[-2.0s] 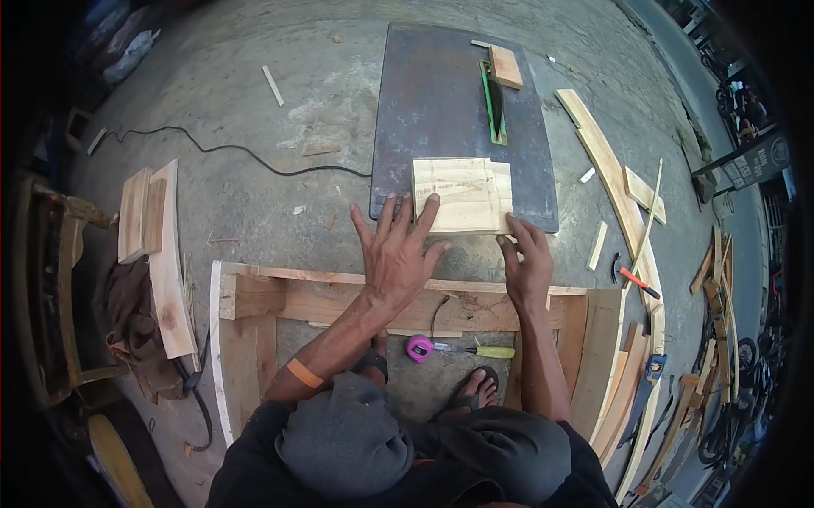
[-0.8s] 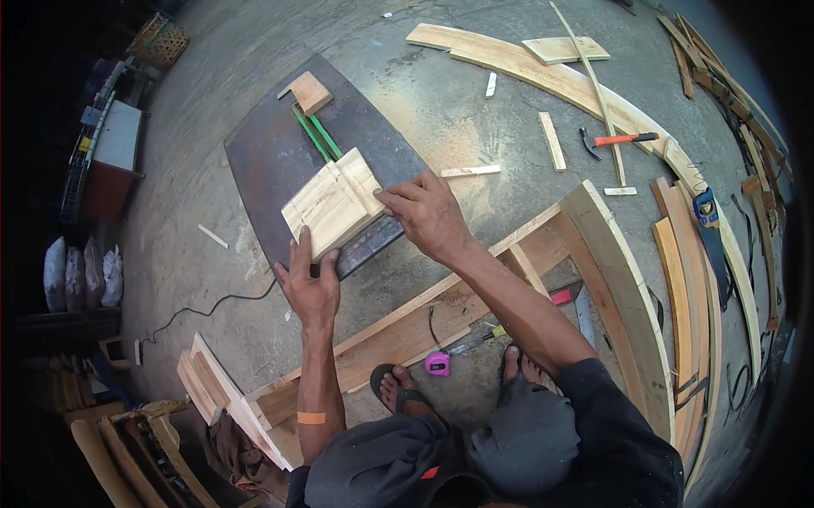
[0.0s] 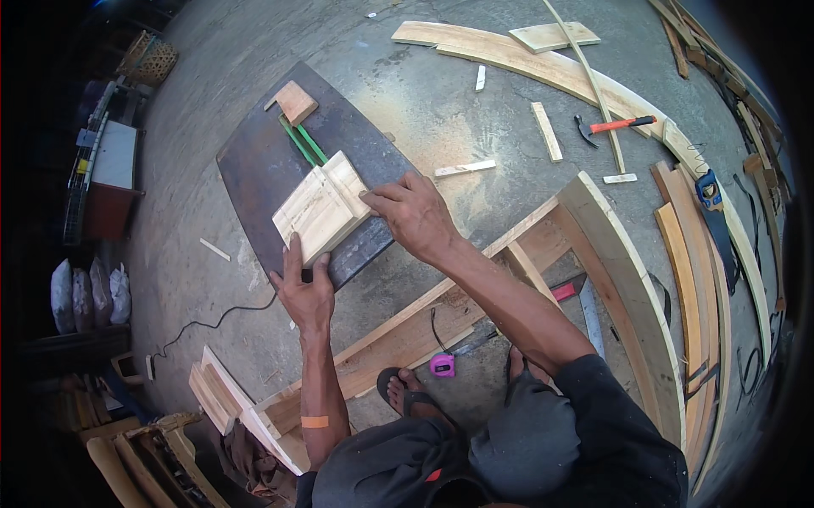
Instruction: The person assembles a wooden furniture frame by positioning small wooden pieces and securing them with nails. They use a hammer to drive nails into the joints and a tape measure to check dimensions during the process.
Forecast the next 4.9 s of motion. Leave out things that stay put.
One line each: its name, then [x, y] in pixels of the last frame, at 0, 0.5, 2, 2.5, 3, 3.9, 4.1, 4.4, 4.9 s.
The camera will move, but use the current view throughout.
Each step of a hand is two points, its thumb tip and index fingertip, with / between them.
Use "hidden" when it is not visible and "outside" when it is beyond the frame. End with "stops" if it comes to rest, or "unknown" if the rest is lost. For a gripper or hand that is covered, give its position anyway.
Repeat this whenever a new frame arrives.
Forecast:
pale wooden board: [317, 211] [317, 210] [309, 204] [308, 202] [307, 200] [300, 194] [300, 193] stops
right hand: [384, 209]/[368, 195] [382, 207]/[367, 194] [380, 198]/[363, 186] [378, 193]/[360, 183] [379, 188]/[358, 181] [371, 180]/[354, 175] [369, 180]/[354, 173] [362, 181]/[351, 171] [369, 176]/[351, 169]

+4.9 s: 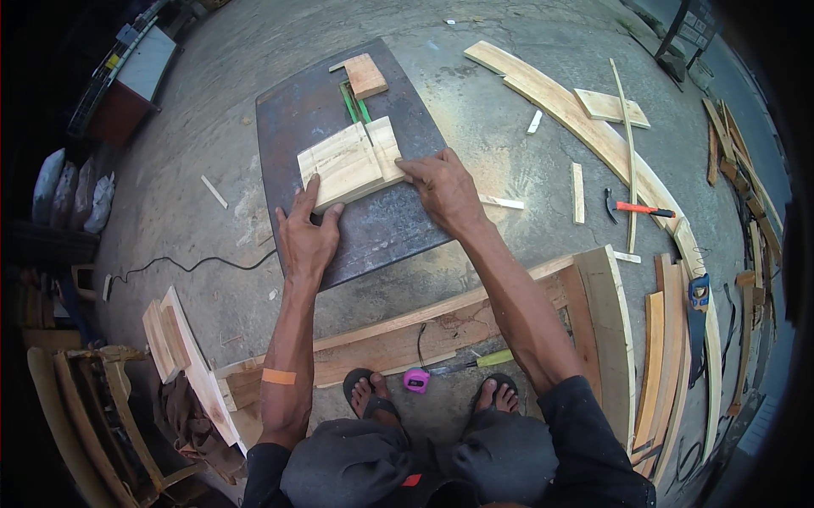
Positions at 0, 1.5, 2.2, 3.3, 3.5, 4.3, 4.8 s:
pale wooden board: [340, 161] [336, 150] [336, 143] [329, 130] [326, 127] [302, 139] [297, 150]
narrow wooden offcut: hidden hidden hidden [373, 120] [383, 115] [472, 114] [493, 151]
left hand: [338, 208]/[316, 176] [332, 195]/[312, 165] [331, 188]/[312, 159] [327, 172]/[308, 143] [321, 167]/[301, 140] [299, 179]/[279, 157] [296, 184]/[282, 140]
right hand: [418, 177]/[402, 164] [407, 163]/[395, 150] [402, 156]/[392, 143] [400, 139]/[387, 127] [412, 132]/[401, 121] [489, 123]/[504, 111] [525, 368]/[521, 358]

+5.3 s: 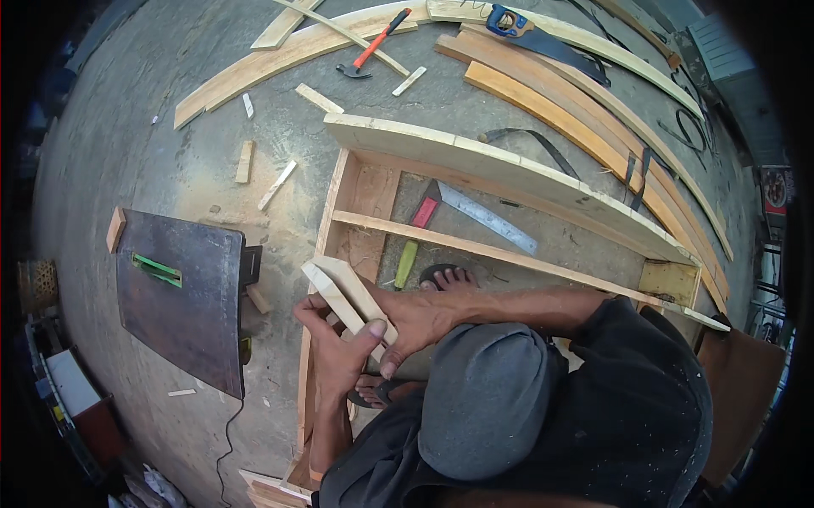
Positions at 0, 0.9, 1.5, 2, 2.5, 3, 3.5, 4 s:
pale wooden board: [338, 305] [459, 285] [436, 299] [437, 298] [437, 300] [458, 285] [527, 216] [520, 245]
pale wooden board: [360, 292] [599, 238] [644, 264] [617, 254] [608, 255] [615, 257] stops
left hand: [369, 330]/[318, 299] [477, 317]/[446, 278] [450, 327]/[423, 291] [445, 329]/[424, 290] [445, 330]/[423, 291] [470, 333]/[446, 269] [507, 263]/[502, 207] [494, 269]/[504, 229]
right hand: [381, 367]/[332, 276] [598, 248]/[604, 248] [637, 275]/[642, 273] [617, 269]/[621, 273] [608, 268]/[616, 269] [628, 263]/[639, 259] [530, 240]/[535, 233] [534, 224]/[533, 214]

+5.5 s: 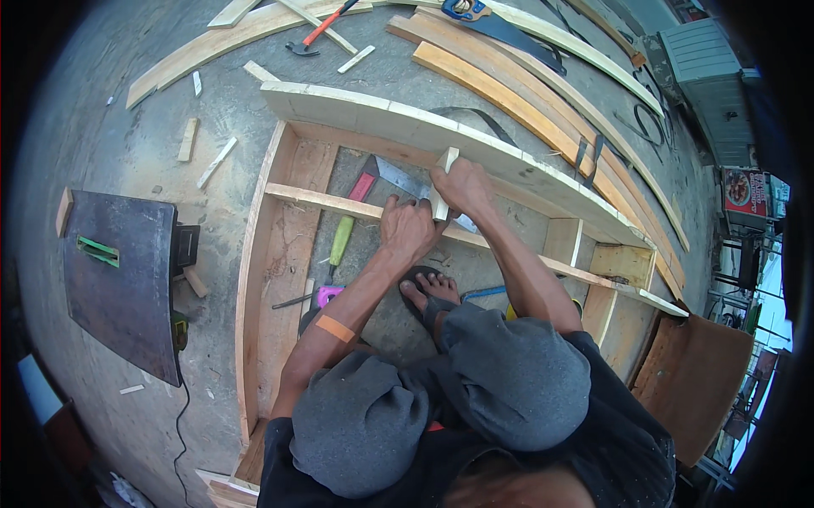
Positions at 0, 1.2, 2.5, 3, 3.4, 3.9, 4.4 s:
pale wooden board: [444, 182] [433, 187] [444, 165] [446, 181] stops
yellow tin can: [551, 312] [551, 312] [529, 325] stops
left hand: [446, 217]/[423, 210] [436, 222]/[420, 207] [441, 181]/[421, 161] [445, 211]/[418, 181] [430, 237]/[402, 207] [430, 210]/[414, 209] [428, 211]/[418, 210]
right hand: [437, 169]/[450, 184] [471, 205]/[476, 198] [555, 328]/[555, 327] [554, 328]/[555, 327] [552, 327]/[554, 326] [548, 325]/[551, 324] [554, 327]/[549, 335]

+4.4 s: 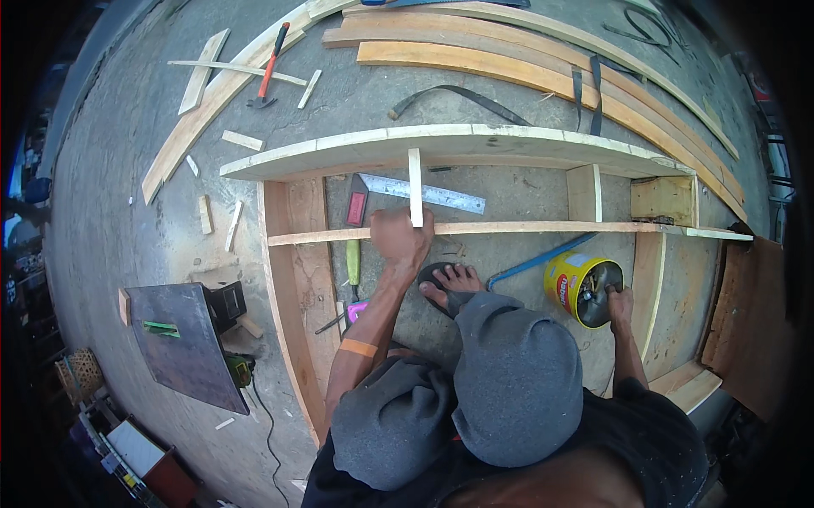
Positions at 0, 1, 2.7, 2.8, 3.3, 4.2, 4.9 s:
yellow tin can: [584, 287] [584, 291] [586, 292] [587, 292] [587, 291] [370, 61] [359, 82]
left hand: [424, 209]/[417, 210] [429, 213]/[420, 215] [426, 211]/[417, 216] [429, 209]/[420, 214] [435, 225]/[413, 213] [389, 279]/[382, 258] [360, 324]/[357, 314]
right hand: [611, 287]/[608, 296] [610, 286]/[612, 293] [612, 288]/[611, 296] [612, 291]/[612, 297] [617, 281]/[619, 281] [408, 51]/[411, 58] [364, 76]/[360, 78]

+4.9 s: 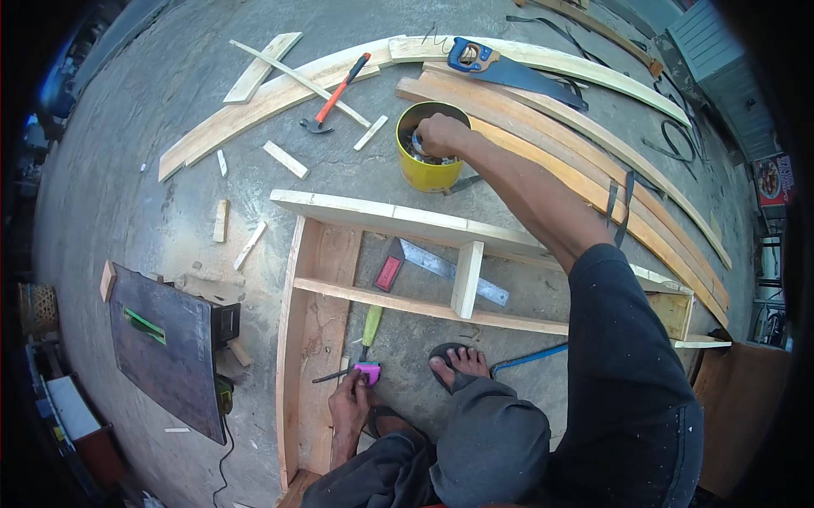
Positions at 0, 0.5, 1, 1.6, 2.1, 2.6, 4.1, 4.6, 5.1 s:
orange-handled claw hammer: [334, 97] [334, 97] [334, 97] [334, 97] [334, 97] [347, 109] [299, 336] stops
small metal nails: hidden [408, 116] [320, 301] [306, 384] [255, 404] [288, 355] [294, 329] stops
left hand: [360, 383]/[358, 371] [341, 364]/[340, 353] [313, 306]/[319, 292] [308, 382]/[306, 379] [259, 407]/[253, 406] [286, 362]/[282, 357] [293, 333]/[289, 334] stops
right hand: [431, 142]/[424, 141] [408, 119]/[411, 124] [319, 290]/[328, 284] [372, 90]/[344, 88] [366, 95]/[343, 87] [364, 97]/[358, 92] [338, 336]/[327, 317] stops

